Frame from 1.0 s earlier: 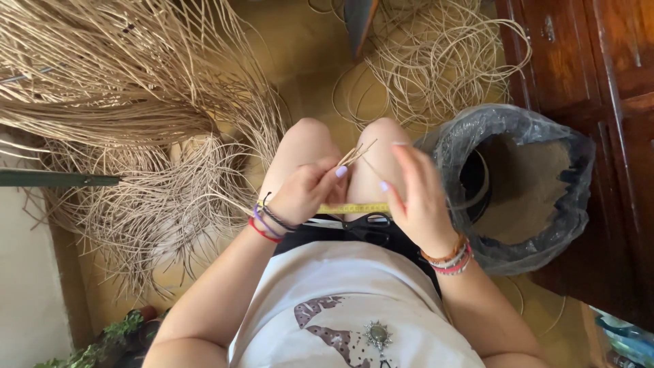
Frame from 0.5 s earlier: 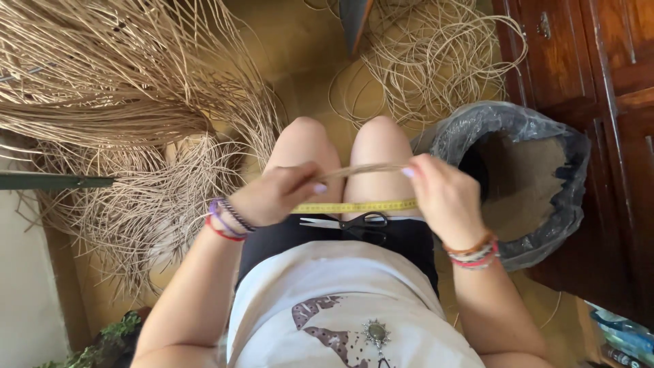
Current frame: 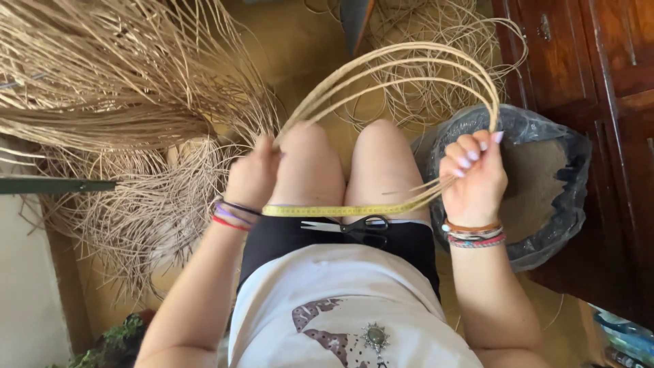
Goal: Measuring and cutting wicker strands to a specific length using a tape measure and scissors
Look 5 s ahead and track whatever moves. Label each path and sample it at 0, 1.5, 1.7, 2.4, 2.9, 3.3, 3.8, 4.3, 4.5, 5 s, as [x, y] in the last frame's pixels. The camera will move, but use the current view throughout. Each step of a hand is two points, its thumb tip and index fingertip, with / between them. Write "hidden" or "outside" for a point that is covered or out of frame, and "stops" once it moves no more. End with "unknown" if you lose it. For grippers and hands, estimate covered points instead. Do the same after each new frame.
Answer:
small bunch of wicker strands: [409, 66] [397, 134] [372, 200] [374, 185] [353, 183] [425, 115] [418, 105] [412, 135] [425, 119] [404, 148]
left hand: [286, 155]/[279, 151] [353, 211]/[343, 198] [288, 145]/[286, 136] [301, 149]/[305, 133] [313, 179]/[316, 165] [361, 213]/[359, 199] [350, 199]/[345, 183] [330, 178]/[326, 160] [348, 214]/[349, 200] [367, 134]/[369, 102]
right hand: [493, 132]/[478, 150] [349, 187]/[378, 189] [443, 211]/[429, 224] [455, 199]/[434, 179] [385, 200]/[391, 216] [385, 163]/[394, 169] [396, 153]/[404, 148] [456, 174]/[454, 176] [388, 166]/[397, 162] [440, 167]/[432, 166]

